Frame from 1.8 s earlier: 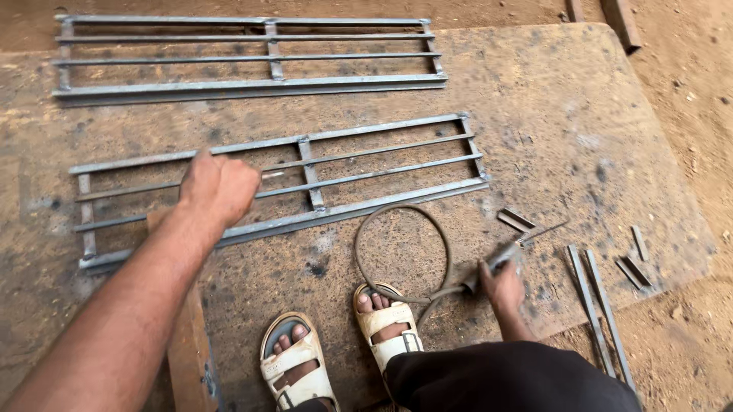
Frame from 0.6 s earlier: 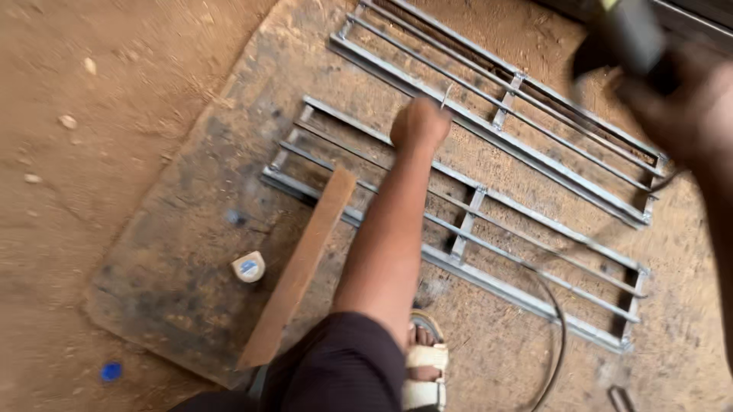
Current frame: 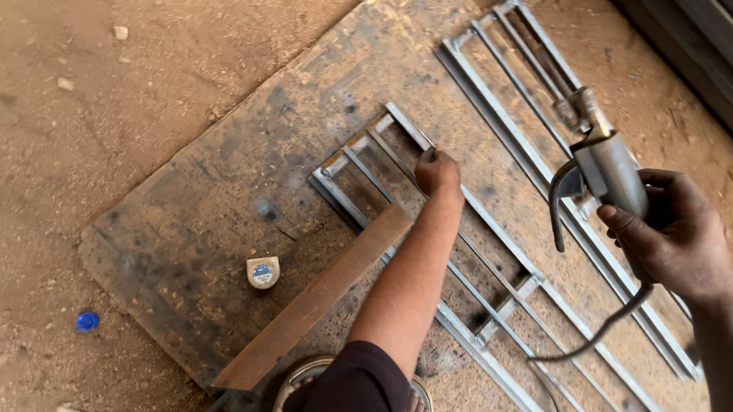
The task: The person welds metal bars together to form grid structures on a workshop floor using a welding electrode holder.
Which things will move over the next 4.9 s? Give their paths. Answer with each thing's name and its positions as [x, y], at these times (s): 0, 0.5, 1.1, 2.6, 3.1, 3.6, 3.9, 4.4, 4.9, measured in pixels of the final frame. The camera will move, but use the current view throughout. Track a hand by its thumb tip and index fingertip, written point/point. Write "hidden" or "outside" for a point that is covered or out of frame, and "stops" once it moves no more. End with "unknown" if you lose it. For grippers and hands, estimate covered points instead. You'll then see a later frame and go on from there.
welding electrode holder with cable: [609, 169] [585, 181] [580, 187] [519, 173] [463, 148] [455, 147] stops
short thin metal rod: [427, 142] [399, 154] [382, 140] [391, 133] [388, 131] [390, 136] [387, 130] [387, 127] [385, 124]
left hand: [437, 150]/[437, 148] [409, 157]/[421, 160] [399, 151]/[403, 151] [402, 143]/[407, 147] stops
right hand: [605, 214]/[630, 185] [580, 228]/[599, 197] [577, 234]/[595, 202] [510, 218]/[538, 188] [465, 183]/[482, 151] [463, 179]/[475, 151] [463, 180]/[472, 153] stops

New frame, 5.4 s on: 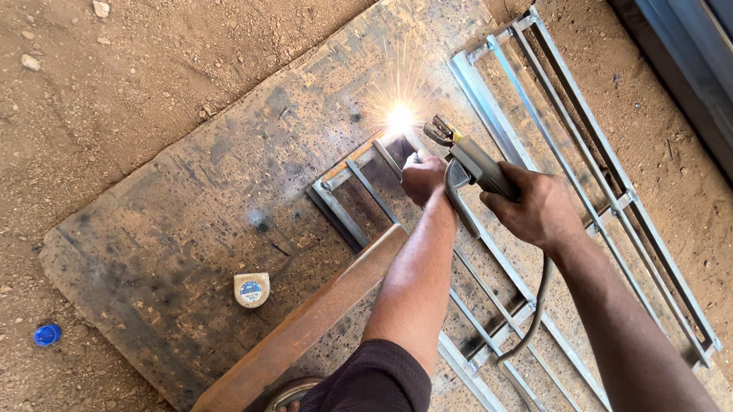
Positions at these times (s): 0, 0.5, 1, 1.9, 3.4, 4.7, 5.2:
welding electrode holder with cable: [478, 164] [477, 167] [474, 165] [476, 167] [503, 190] [464, 196] [470, 193]
left hand: [423, 157]/[425, 158] [423, 154]/[427, 156] [421, 156]/[429, 160] [421, 156]/[424, 158] [477, 252]/[461, 220] [475, 237]/[462, 213] [477, 236]/[466, 220]
right hand: [486, 197]/[495, 172] [488, 201]/[499, 172] [486, 201]/[497, 171] [489, 201]/[496, 174] [511, 225]/[525, 198] [474, 231]/[490, 198] [476, 228]/[492, 199]

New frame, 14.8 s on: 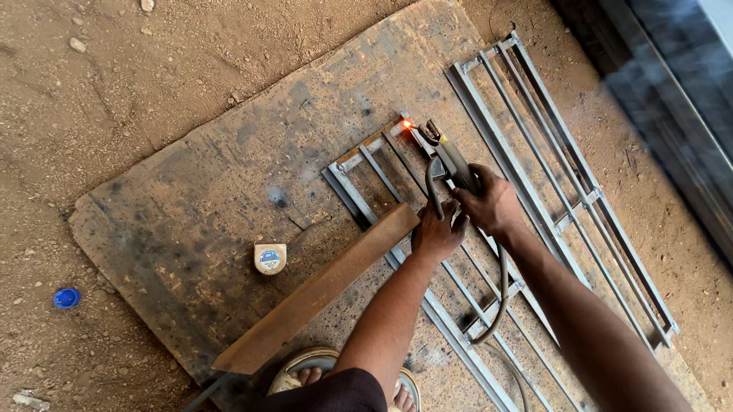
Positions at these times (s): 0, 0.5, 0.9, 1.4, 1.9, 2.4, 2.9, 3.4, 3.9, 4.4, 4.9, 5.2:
welding electrode holder with cable: [452, 162] [454, 163] [452, 164] [455, 157] [452, 157] [451, 155] [452, 154] [449, 155] [456, 161] [453, 161] [480, 174] [543, 190]
left hand: [465, 216]/[451, 199] [467, 212]/[456, 199] [465, 218]/[462, 200] [469, 216]/[457, 200] [474, 219]/[459, 201] [468, 219]/[463, 204] [473, 217]/[461, 202] [468, 215]/[460, 204] [469, 215]/[459, 200] [468, 217]/[459, 205] [471, 221]/[463, 214] [465, 264]/[461, 251]
right hand: [454, 189]/[463, 173] [458, 189]/[468, 171] [463, 193]/[469, 170] [459, 188]/[469, 168] [456, 185]/[467, 168] [456, 183]/[468, 164] [456, 182]/[466, 168] [456, 186]/[466, 167] [457, 187]/[469, 171] [458, 190]/[469, 170] [480, 205]/[494, 184] [549, 232]/[570, 201]

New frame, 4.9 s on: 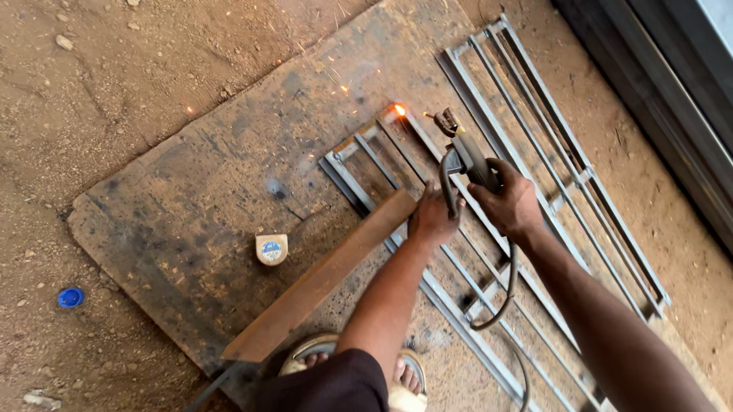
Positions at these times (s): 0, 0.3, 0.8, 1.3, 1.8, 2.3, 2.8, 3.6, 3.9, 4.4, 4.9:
welding electrode holder with cable: [468, 154] [532, 167] [522, 156] [419, 151] [381, 154] [380, 162] [381, 164] [402, 139] [407, 144] [401, 144] [402, 148]
left hand: [462, 203]/[454, 196] [459, 245]/[454, 233] [402, 41]/[399, 26] [228, 88]/[203, 47] [250, 64]/[234, 20] [252, 69]/[233, 21] [255, 64]/[235, 24] [253, 69]/[235, 20] [256, 68]/[237, 26] [256, 83]/[234, 29] [258, 80]/[238, 35]
right hand: [470, 186]/[483, 165] [539, 208]/[558, 177] [543, 199]/[546, 165] [455, 169]/[437, 143] [402, 182]/[404, 159] [399, 189]/[400, 167] [401, 190]/[405, 167] [423, 167]/[421, 146] [436, 158]/[421, 141] [437, 162]/[420, 144] [439, 166]/[424, 150]

